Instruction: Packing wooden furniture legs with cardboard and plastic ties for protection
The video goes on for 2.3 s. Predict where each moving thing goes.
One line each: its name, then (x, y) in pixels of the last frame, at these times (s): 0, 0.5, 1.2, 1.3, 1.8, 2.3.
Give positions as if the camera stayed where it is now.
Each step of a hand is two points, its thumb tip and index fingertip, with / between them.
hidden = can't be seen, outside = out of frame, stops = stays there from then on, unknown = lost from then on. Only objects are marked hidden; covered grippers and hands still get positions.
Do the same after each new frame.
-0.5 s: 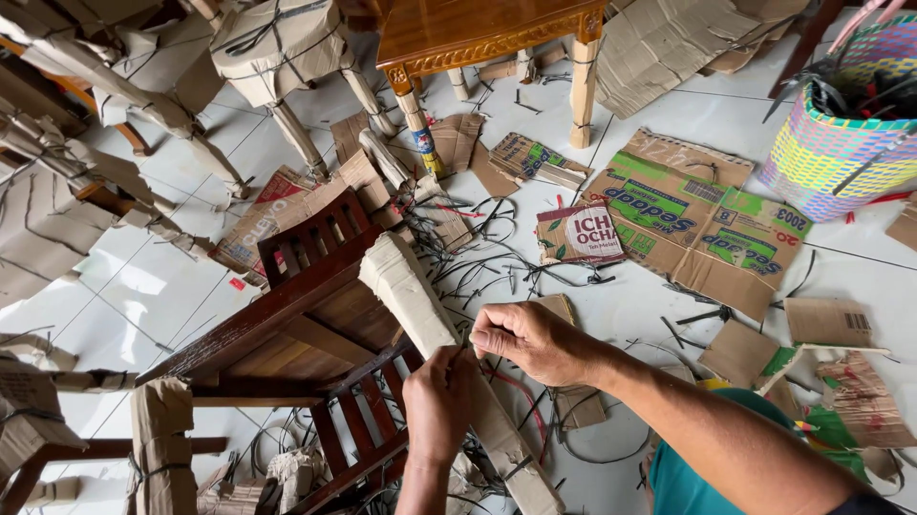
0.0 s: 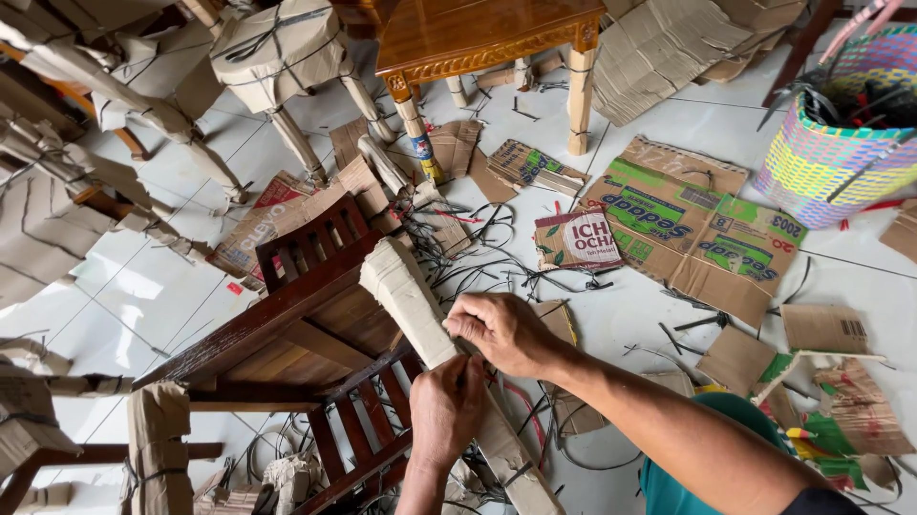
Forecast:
black plastic tie strap: (467, 353) (464, 360) (468, 375) (471, 377) (469, 387) (453, 390)
left hand: (476, 359)/(467, 394) (463, 355)/(463, 391) (459, 375)/(461, 368) (467, 378)/(462, 366) (457, 378)/(459, 382) (415, 377)/(429, 401)
right hand: (449, 322)/(456, 327) (474, 359)/(486, 363) (488, 325)/(500, 336) (487, 320)/(473, 320) (470, 356)/(475, 362) (477, 366)/(498, 380)

